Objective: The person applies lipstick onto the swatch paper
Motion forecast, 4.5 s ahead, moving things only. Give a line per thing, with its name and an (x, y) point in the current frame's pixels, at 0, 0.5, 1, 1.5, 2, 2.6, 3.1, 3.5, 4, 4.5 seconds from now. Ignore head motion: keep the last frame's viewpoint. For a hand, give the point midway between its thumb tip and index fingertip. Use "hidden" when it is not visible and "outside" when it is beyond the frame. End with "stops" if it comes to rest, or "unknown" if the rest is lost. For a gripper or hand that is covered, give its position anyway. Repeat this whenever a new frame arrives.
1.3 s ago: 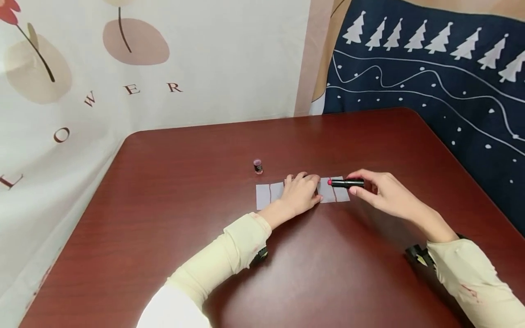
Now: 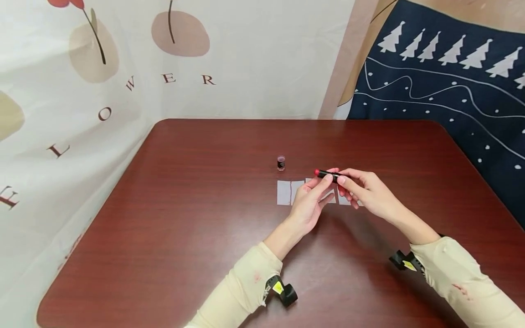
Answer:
black lipstick tube: (331, 176) (332, 176) (332, 179) (328, 181) (331, 181) (330, 183) (328, 183) (328, 184) stops
left hand: (328, 173) (328, 171) (326, 174) (322, 175) (322, 175) (322, 177) (320, 177) (320, 178) (321, 180) (320, 182)

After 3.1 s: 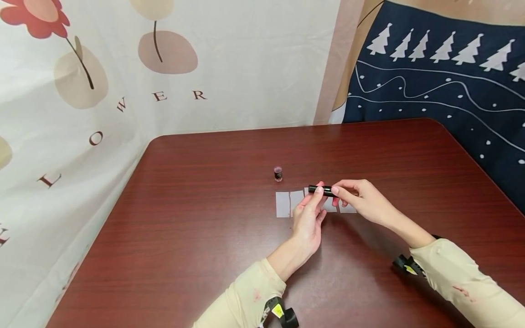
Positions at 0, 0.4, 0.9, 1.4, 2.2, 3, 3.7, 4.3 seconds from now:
black lipstick tube: (324, 190) (324, 191) (325, 193) (323, 195) (323, 194) (322, 193) (320, 194) (329, 178)
left hand: (315, 185) (316, 186) (316, 188) (316, 190) (314, 189) (313, 188) (313, 190) (291, 178)
right hand: (324, 194) (325, 195) (326, 196) (325, 201) (325, 197) (328, 199) (324, 202) (329, 184)

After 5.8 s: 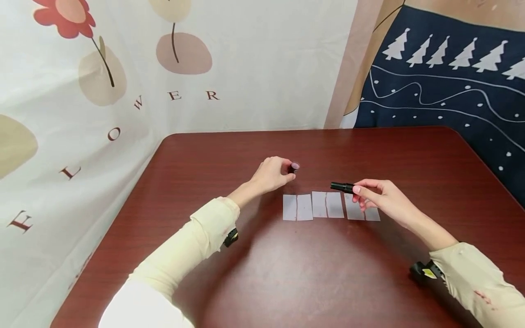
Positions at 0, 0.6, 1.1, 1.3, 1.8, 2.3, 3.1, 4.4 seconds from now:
black lipstick tube: (345, 188) (346, 189) (346, 192) (345, 195) (342, 197) (343, 200) (343, 201) (344, 190)
clear-topped lipstick cap: (293, 168) (321, 186) (323, 192) (322, 194) (323, 199) (329, 202) (330, 200) (332, 187)
left hand: (288, 173) (314, 191) (318, 196) (318, 198) (318, 202) (323, 203) (324, 202) (325, 185)
right hand: (345, 192) (346, 189) (345, 192) (345, 194) (345, 197) (343, 199) (343, 204) (340, 194)

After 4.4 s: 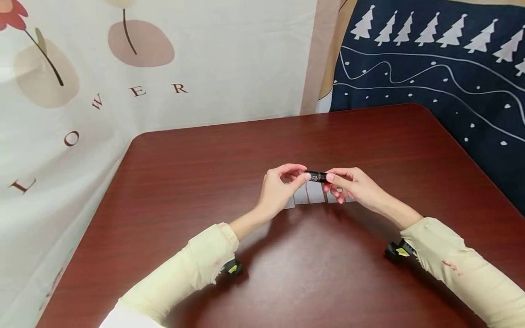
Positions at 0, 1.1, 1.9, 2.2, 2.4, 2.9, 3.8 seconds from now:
black lipstick tube: (320, 177) (320, 166) (309, 162) stops
clear-topped lipstick cap: (308, 175) (314, 154) (307, 151) stops
left hand: (301, 173) (311, 153) (305, 152) (304, 154) (303, 154) (306, 156) (293, 165)
right hand: (317, 181) (328, 182) (330, 193) (331, 193) (331, 194) (330, 197) (322, 201)

